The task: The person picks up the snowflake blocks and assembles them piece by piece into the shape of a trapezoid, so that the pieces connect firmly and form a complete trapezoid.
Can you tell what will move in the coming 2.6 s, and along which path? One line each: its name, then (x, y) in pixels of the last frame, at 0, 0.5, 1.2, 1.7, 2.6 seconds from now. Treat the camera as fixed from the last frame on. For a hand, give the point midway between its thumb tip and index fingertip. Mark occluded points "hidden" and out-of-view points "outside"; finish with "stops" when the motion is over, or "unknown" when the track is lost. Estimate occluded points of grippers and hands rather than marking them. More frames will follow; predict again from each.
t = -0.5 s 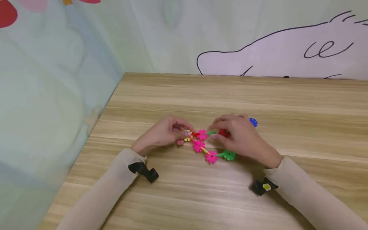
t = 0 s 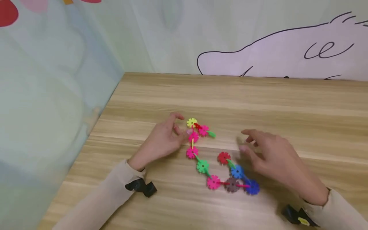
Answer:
chain of colorful snowflake blocks: (212, 161) (208, 152) (220, 141) (223, 137) (224, 138)
left hand: (181, 126) (209, 132) (198, 153) (202, 147) (205, 150)

